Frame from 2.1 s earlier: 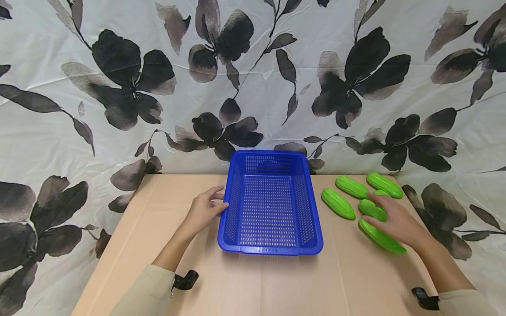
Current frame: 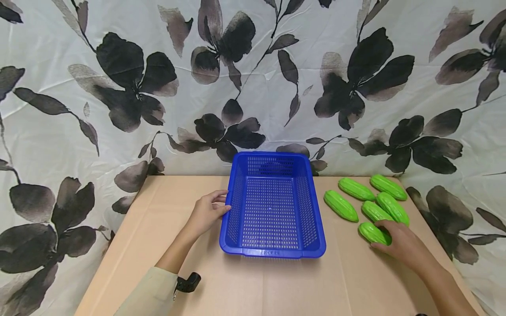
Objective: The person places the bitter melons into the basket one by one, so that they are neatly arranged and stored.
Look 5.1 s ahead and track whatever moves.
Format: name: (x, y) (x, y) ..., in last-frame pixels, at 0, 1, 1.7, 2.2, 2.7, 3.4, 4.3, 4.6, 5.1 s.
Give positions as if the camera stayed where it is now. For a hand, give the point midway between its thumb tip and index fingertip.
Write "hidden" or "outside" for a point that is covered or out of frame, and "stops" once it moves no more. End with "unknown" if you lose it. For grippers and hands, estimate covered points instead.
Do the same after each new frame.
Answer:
green bitter melon: (379, 236) (377, 237) (380, 233) (372, 215) (353, 200) (320, 185) (284, 184) (274, 189) (263, 203)
right hand: (374, 238) (372, 237) (374, 232) (367, 215) (348, 199) (317, 186) (280, 184) (269, 188) (257, 204)

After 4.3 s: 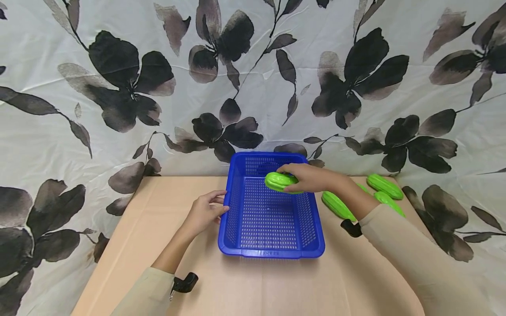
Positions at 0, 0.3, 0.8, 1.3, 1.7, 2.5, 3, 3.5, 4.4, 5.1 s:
green bitter melon: (284, 183) (274, 187) (263, 202) (260, 218) (259, 225) (258, 239) (257, 238) (258, 238) (254, 242) (254, 242)
right hand: (279, 183) (269, 187) (256, 203) (251, 219) (251, 227) (253, 240) (253, 241) (252, 239) (262, 209) (303, 186)

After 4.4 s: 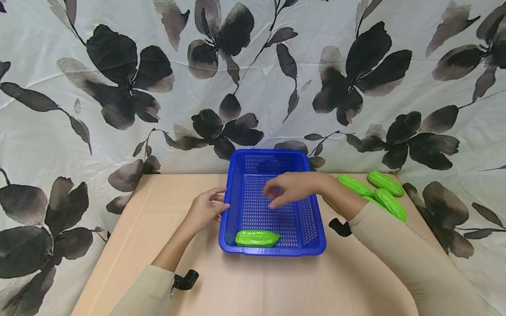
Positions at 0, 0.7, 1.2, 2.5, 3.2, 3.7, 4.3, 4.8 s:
green bitter melon: (342, 195) (342, 195) (342, 195) (338, 195) (336, 195) (335, 182) (318, 167) (300, 176)
right hand: (265, 204) (305, 180) (332, 177) (335, 195) (334, 195) (332, 183) (313, 171) (292, 175)

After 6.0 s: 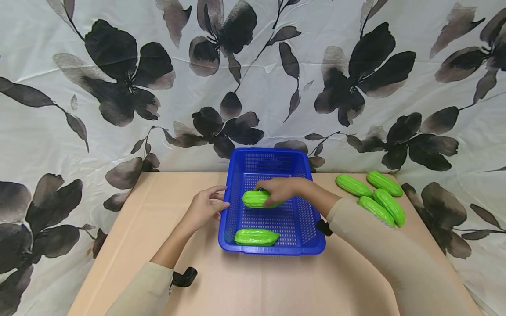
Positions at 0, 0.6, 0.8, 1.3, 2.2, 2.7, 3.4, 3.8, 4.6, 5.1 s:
green bitter melon: (262, 199) (258, 211) (259, 214) (258, 220) stops
right hand: (257, 201) (254, 213) (254, 216) (253, 222) (252, 220) (253, 220) (252, 225) (252, 224) (258, 201) (297, 185)

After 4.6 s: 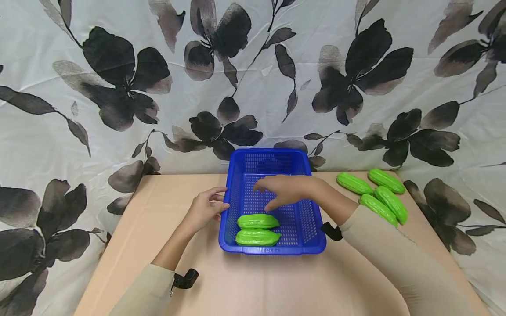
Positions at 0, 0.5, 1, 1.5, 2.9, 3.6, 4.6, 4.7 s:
green bitter melon: (379, 210) (379, 210) (379, 210) (379, 210) (375, 214) (373, 213) (364, 200) (361, 197)
right hand: (257, 201) (296, 184) (355, 176) (373, 191) (370, 206) (365, 208) (357, 193) (354, 189)

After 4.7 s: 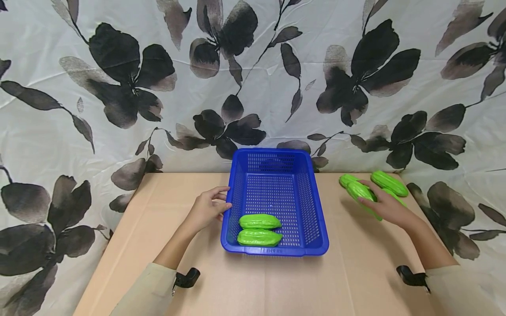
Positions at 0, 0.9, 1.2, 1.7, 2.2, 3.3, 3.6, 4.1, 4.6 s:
green bitter melon: (364, 197) (331, 178) (316, 175) (292, 175) (274, 185) (263, 206) stops
right hand: (357, 190) (324, 171) (308, 168) (283, 172) (266, 185) (257, 207) stops

